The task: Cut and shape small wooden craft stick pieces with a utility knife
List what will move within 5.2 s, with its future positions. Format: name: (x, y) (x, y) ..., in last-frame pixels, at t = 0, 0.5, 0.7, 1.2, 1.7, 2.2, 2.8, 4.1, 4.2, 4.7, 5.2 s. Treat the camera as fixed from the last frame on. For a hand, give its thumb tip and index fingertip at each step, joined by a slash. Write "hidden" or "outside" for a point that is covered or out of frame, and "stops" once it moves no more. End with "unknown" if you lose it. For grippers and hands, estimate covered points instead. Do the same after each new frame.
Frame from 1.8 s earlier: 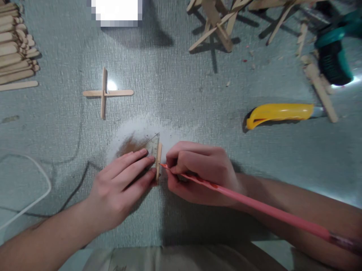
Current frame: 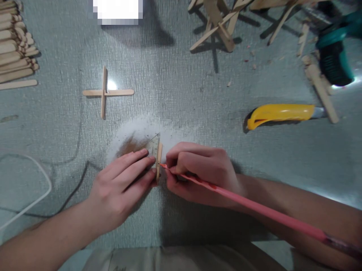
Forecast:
pink pencil: (255, 206) (255, 208) (254, 206) (255, 207) (254, 207) (255, 207) (255, 206) (255, 204) (256, 205) (258, 192) (261, 191)
small clear triangle ruler: (153, 153) (153, 153) (153, 152) (152, 152) (153, 152) (153, 153) (152, 153) (153, 152) (152, 152) (147, 154) (152, 164)

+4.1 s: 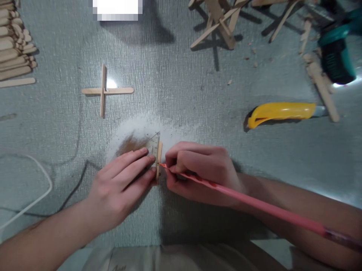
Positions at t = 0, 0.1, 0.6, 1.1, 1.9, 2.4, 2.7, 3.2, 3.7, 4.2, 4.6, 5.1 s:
pink pencil: (255, 202) (255, 204) (258, 191) (261, 189) (254, 201) (254, 202) (254, 203) (254, 203) (257, 203) (204, 224) (206, 224) (207, 223)
small clear triangle ruler: (152, 151) (152, 151) (146, 153) (152, 163) (155, 168) (155, 168) (156, 168) (156, 168) (156, 168) (159, 170) stops
right hand: (172, 167)/(186, 183) (173, 166)/(187, 184) (174, 168)/(188, 178) (174, 167)/(187, 178) (173, 168)/(186, 182) (174, 168)/(186, 183) (173, 167)/(187, 183) (172, 168)/(184, 183) (172, 169)/(185, 182) (180, 185)/(166, 179) (182, 186)/(169, 178) (183, 184)/(170, 178)

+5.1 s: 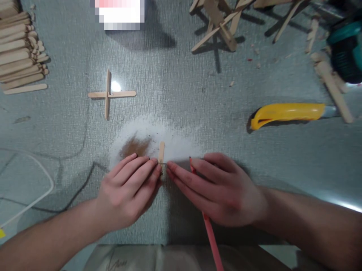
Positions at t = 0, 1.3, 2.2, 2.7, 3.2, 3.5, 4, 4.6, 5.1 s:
pink pencil: (208, 223) (261, 209) (259, 205) (259, 206) (260, 208) (259, 210) (264, 202) (261, 207) (261, 207)
right hand: (184, 184)/(172, 178) (175, 170)/(181, 182) (172, 169)/(181, 181) (172, 170)/(182, 182) (172, 171)/(181, 184) (172, 172)/(182, 185) (174, 171)/(188, 182) (171, 170)/(183, 182) (172, 170)/(186, 182)

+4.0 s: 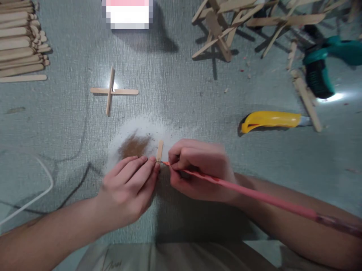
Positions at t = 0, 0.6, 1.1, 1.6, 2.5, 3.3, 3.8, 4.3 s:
pink pencil: (255, 195) (252, 199) (252, 199) (252, 197) (253, 197) (250, 190) (253, 177) (249, 186)
wooden craft stick: (159, 160) (159, 160) (159, 159) (159, 159) (159, 158) (159, 158) (158, 161) (156, 172)
small clear triangle ruler: (159, 167) (159, 167) (159, 167) (159, 167) (159, 166) (159, 167) (160, 169) (156, 179)
left hand: (152, 180)/(159, 169) (152, 179)/(159, 170) (153, 179)/(159, 171) (152, 179)/(157, 171) (153, 177)/(158, 168) (153, 179)/(158, 169) (151, 180)/(160, 171) (150, 187)/(153, 181)
right hand: (173, 168)/(186, 178) (170, 168)/(181, 178) (171, 168)/(184, 178) (173, 167)/(186, 177) (171, 167)/(183, 177) (170, 166)/(183, 176) (172, 159)/(179, 167) (184, 169)/(164, 169)

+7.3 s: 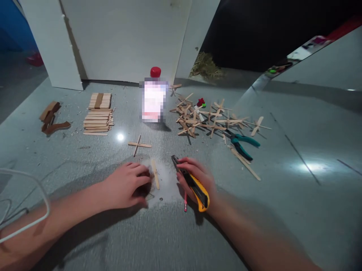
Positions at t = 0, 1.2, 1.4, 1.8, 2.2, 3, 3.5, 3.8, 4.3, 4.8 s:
yellow utility knife: (193, 186) (178, 188) (179, 187) (178, 186) (178, 186) (186, 192) (194, 189) (198, 187) (199, 184) (185, 177)
wooden craft stick: (156, 174) (158, 174) (158, 173) (158, 173) (158, 174) (158, 186) (159, 176) (160, 174) (158, 171) (158, 171)
small clear triangle ruler: (150, 191) (158, 179) (159, 179) (159, 179) (158, 179) (160, 193) stops
left hand: (148, 201)/(150, 184) (153, 185)/(157, 177) (153, 184)/(158, 178) (153, 185)/(157, 177) (153, 185)/(157, 177) (154, 194)/(157, 191) (157, 197)/(159, 173) (158, 205)/(160, 175) (158, 201)/(160, 175) (153, 195)/(159, 174)
right hand: (179, 174)/(177, 169) (173, 184)/(164, 180) (175, 184)/(164, 180) (176, 182)/(164, 180) (176, 183)/(164, 179) (177, 188)/(169, 174) unknown

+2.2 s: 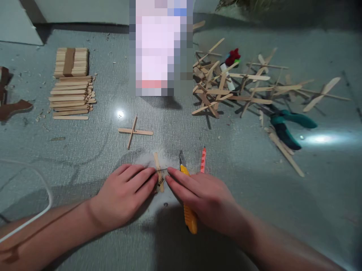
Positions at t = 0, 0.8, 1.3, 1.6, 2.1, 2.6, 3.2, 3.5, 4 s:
yellow utility knife: (188, 195) (204, 215) (216, 209) (223, 206) (232, 211) (204, 191) (196, 191) (195, 192) (187, 196)
wooden craft stick: (159, 172) (159, 191) (160, 176) (161, 173) (159, 168) (159, 167) (159, 165) stops
small clear triangle ruler: (159, 178) (162, 198) (161, 191) (161, 195) (161, 195) (161, 195) hidden hidden hidden
left hand: (152, 188)/(158, 178) (154, 203)/(158, 197) (158, 205)/(160, 172) (159, 217)/(161, 175) (159, 211)/(161, 174) (153, 198)/(160, 173) (155, 201)/(160, 174) (157, 201)/(161, 173) (151, 186)/(156, 170)
right hand: (185, 187)/(167, 180) (186, 195)/(175, 183) unknown

